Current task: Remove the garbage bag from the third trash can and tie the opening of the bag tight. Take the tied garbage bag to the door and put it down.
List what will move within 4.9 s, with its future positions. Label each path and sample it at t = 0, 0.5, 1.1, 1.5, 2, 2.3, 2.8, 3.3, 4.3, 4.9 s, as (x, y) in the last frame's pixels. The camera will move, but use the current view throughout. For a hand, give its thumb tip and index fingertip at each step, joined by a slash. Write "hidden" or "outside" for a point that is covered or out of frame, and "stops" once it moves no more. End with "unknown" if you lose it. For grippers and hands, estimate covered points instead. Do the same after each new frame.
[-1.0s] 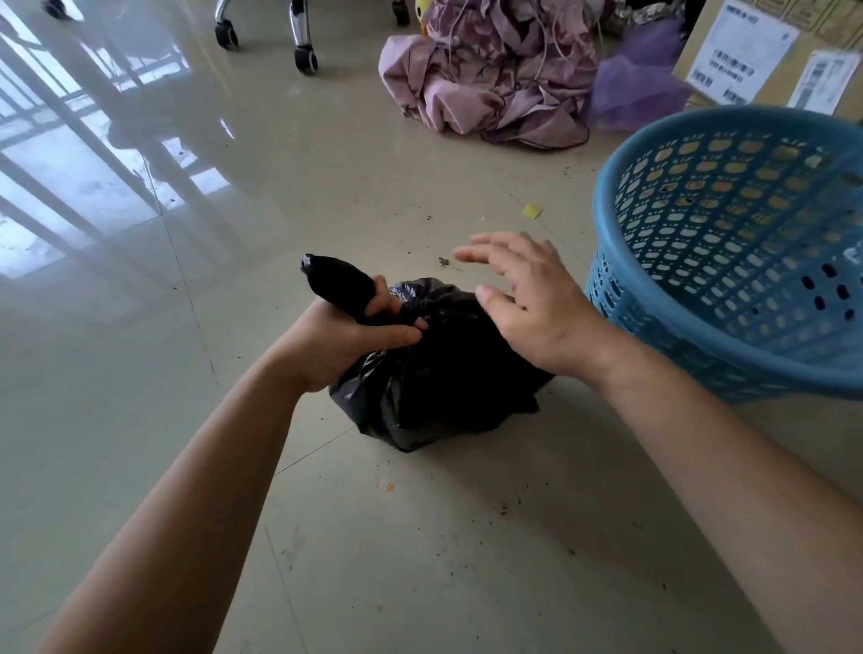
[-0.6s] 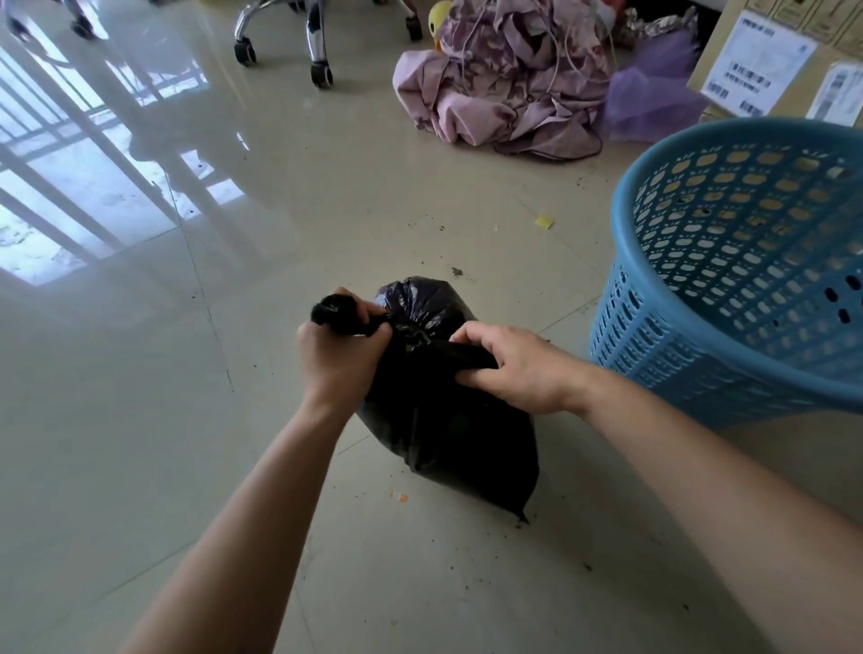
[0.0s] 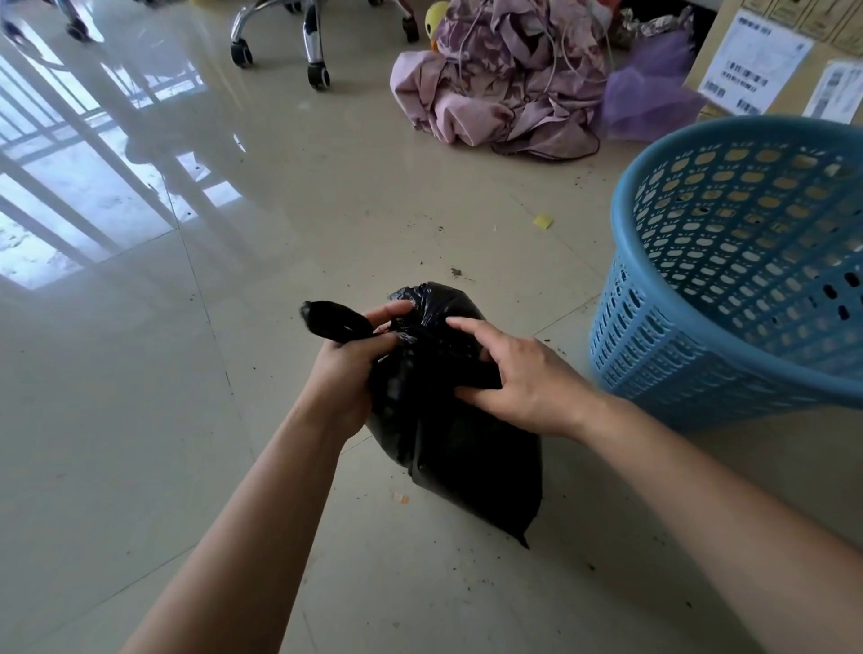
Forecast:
black garbage bag: (452, 405) (446, 423) (461, 414) (462, 411) (471, 412) (466, 415) (470, 448) hidden hidden hidden
left hand: (402, 339)/(414, 310) (417, 350)/(412, 322) (439, 333)/(416, 322) (383, 344)/(357, 332) (431, 361)/(422, 359) (414, 383)/(423, 387) (379, 413)/(368, 432) unknown
right hand: (455, 388)/(442, 315) (461, 388)/(452, 381) (467, 318)/(463, 313) (517, 350)/(522, 351) (507, 370)/(541, 342) (506, 386)/(522, 344) (546, 419)/(568, 352) unknown

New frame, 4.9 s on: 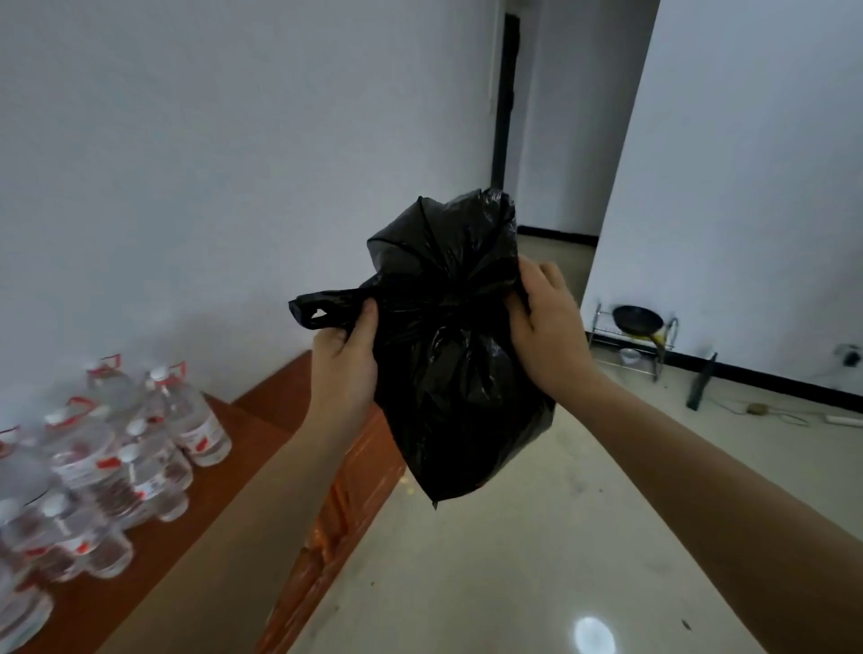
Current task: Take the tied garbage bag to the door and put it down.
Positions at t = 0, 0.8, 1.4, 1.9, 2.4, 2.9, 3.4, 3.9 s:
black garbage bag: (452, 344) (572, 197) (525, 158) (524, 151) (505, 147) (505, 172) (491, 224) (475, 280)
left hand: (374, 298)/(395, 299) (543, 168)/(550, 177) (505, 140)/(511, 143) (511, 136)/(514, 139) (492, 135)/(495, 139) (495, 164)/(496, 171) (481, 217)/(482, 224) (468, 276)/(466, 281)
right hand: (511, 288)/(501, 253) (600, 180)/(597, 167) (542, 147)/(544, 136) (538, 143)/(540, 142) (514, 137)/(516, 137) (515, 168)/(515, 167) (500, 224)/(497, 225) (483, 277)/(481, 280)

